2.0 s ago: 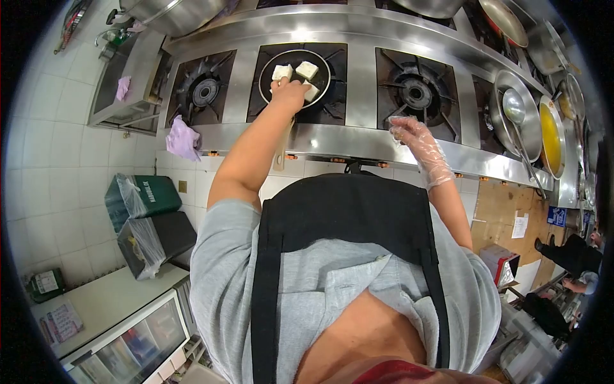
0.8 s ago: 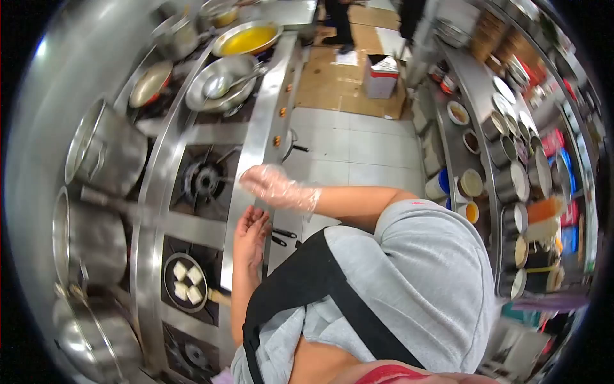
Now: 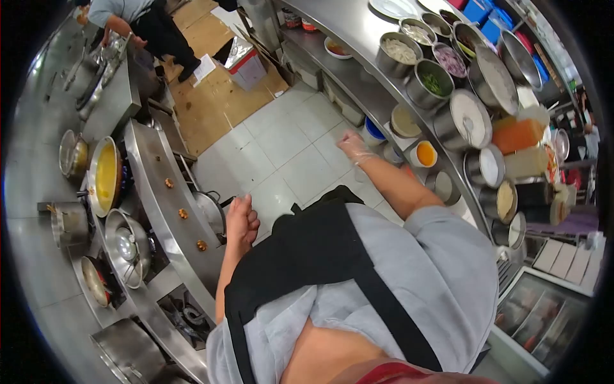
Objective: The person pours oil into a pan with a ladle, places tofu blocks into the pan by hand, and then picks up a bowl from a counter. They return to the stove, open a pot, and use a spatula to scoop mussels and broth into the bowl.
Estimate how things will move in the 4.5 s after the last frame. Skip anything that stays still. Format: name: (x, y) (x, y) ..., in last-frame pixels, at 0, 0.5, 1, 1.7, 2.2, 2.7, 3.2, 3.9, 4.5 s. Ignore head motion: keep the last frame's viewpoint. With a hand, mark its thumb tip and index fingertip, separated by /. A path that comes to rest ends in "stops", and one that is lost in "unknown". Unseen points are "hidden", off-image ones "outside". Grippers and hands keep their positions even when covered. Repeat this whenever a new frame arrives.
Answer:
white bowl: hidden hidden hidden (421, 67) (421, 68) (367, 79) (320, 117) (290, 145) (229, 145)
white bowl: hidden hidden hidden hidden hidden (385, 59) (381, 59) (326, 80) (269, 109)
left hand: (247, 191)/(242, 205) (255, 139)/(255, 141) (293, 177)/(284, 173) (297, 180)/(294, 176) (297, 182)/(296, 176) (322, 122)/(319, 119) (311, 131)/(314, 132) (284, 160)/(286, 161) (230, 165)/(234, 162)
right hand: (337, 139)/(341, 138) (336, 105)/(340, 97) (339, 98)/(336, 85) (425, 88)/(431, 84) (425, 82)/(432, 80) (377, 85)/(381, 81) (386, 68)/(397, 67) (402, 70)/(412, 71) (291, 112)/(288, 106)

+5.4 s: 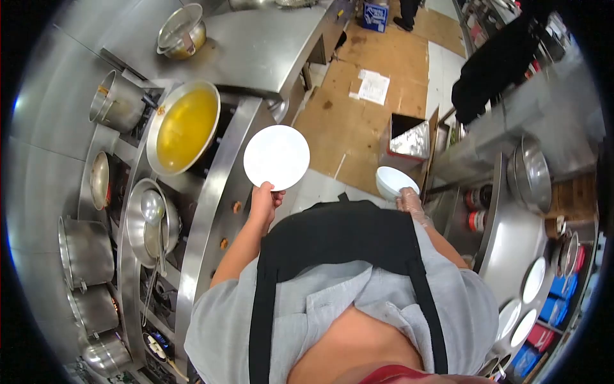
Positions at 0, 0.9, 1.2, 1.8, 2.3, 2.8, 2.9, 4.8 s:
white bowl: (276, 157) (256, 51) (256, 43) (255, 32) stops
white bowl: (397, 184) (300, 20) (284, 17) (277, 11) stops
left hand: (272, 183)/(278, 181) (258, 62)/(264, 62) (262, 49)/(266, 50) (291, 15)/(295, 20) outside outside outside unknown
right hand: (399, 196)/(400, 189) (312, 25)/(310, 21) (303, 17)/(299, 16) outside outside outside outside unknown

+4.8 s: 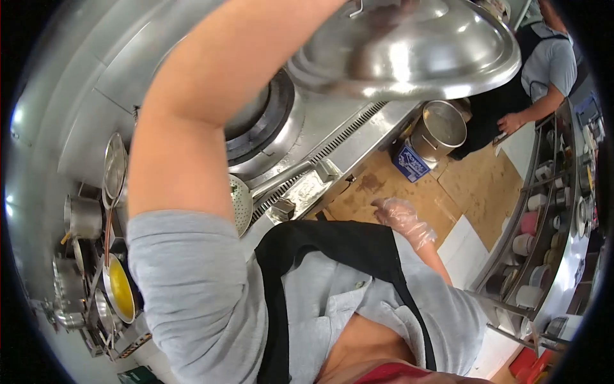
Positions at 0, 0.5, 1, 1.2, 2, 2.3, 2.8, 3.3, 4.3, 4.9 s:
steel pot lid: hidden (372, 115) (358, 122) stops
long metal spatula: (236, 57) (236, 57) (236, 57) (236, 57) (196, 81) (208, 75) (216, 60) (236, 65) (213, 54) (195, 39)

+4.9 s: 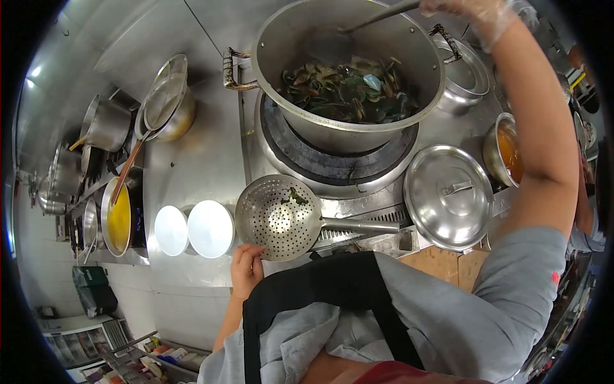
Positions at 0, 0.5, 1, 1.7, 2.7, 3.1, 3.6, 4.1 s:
white bowl: (211, 228) (211, 228) (211, 228) (211, 228) (204, 227) (191, 165) (229, 46) (333, 43)
long metal spatula: (374, 19) (374, 51) (363, 68) (376, 66) (385, 66) (389, 51) (430, 35) (437, 15)
portion of mussels with greens: hidden hidden hidden hidden (308, 78) (310, 55) (351, 34) (356, 11)
left hand: (254, 254)/(262, 246) (260, 251)/(268, 244) (261, 246)/(268, 238) (211, 253)/(192, 253) (200, 253)/(192, 242) (157, 204)/(163, 184) (183, 50)/(190, 49) (300, 28)/(301, 33)
right hand: (431, 6)/outside (423, 43)/(426, 34) (412, 59)/(393, 51) (429, 51)/(402, 43) (445, 76)/(415, 53) (474, 80)/(447, 50) (547, 97)/(523, 58) (558, 84)/(534, 39)

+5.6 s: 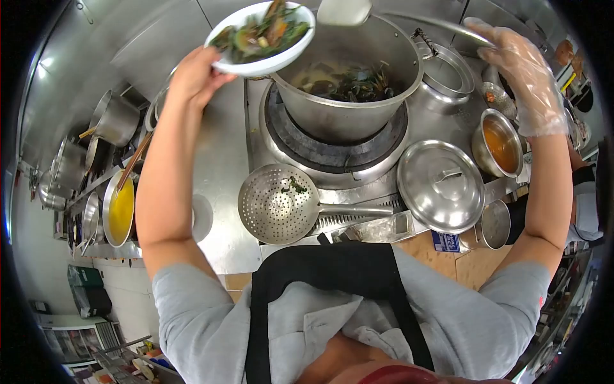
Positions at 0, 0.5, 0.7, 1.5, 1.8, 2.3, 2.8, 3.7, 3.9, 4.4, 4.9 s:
white bowl: (260, 40) (200, 72) (200, 70) (215, 54) (220, 56) (216, 62) (216, 67) (229, 51) (238, 47) (283, 54) (298, 56)
long metal spatula: (413, 17) (356, 54) (346, 61) (363, 59) (384, 40) (336, 49) (354, 66) (365, 57) (377, 47) (423, 11) (411, 13)
portion of mussels with greens: (261, 35) (202, 67) (201, 65) (216, 50) (221, 52) (218, 57) (218, 63) (231, 46) (241, 43) (284, 50) (294, 51)
left hand: (219, 51)/(226, 47) (165, 91)/(173, 82) (164, 88)/(172, 79) (175, 72)/(183, 63) (180, 74)/(190, 63) (178, 79)/(187, 70) (179, 84)/(187, 77) (190, 66)/(195, 68) (201, 59)/(204, 60) (251, 53)/(254, 51) (265, 53)/(269, 51)
right hand: (489, 48)/(474, 18) (394, 42)/(389, 37) (388, 50)/(374, 42) (418, 69)/(406, 51) (442, 43)/(429, 26) (392, 53)/(394, 41) (392, 61)/(381, 52) (421, 73)/(411, 55) (440, 69)/(429, 46) (513, 36)/(498, 14) (515, 48)/(499, 12)

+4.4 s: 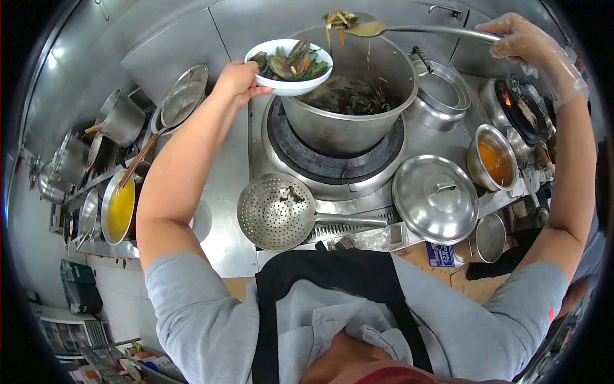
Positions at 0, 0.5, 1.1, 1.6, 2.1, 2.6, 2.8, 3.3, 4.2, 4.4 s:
white bowl: (289, 67) (302, 70) (286, 67) (271, 75) (274, 77) stops
long metal spatula: (417, 30) (402, 32) outside (366, 79) (362, 86) (367, 64) (378, 51) (376, 31) (363, 86) (350, 89)
portion of mussels with greens: (290, 63) (299, 65) (287, 63) (272, 71) (275, 74) stops
left hand: (260, 64)/(262, 63) (273, 66)/(276, 64) (255, 68)/(260, 64) (236, 81)/(242, 75) (241, 85)/(246, 78) (245, 80)/(250, 77) stops
right hand: (500, 49)/(486, 29) (493, 58)/(481, 27) (505, 22)/outside (416, 74)/(403, 60) (401, 85)/(396, 80) (420, 75)/(413, 58) (444, 65)/(434, 45) (480, 46)/(465, 19) (409, 72)/(404, 67) (390, 76)/(386, 74)

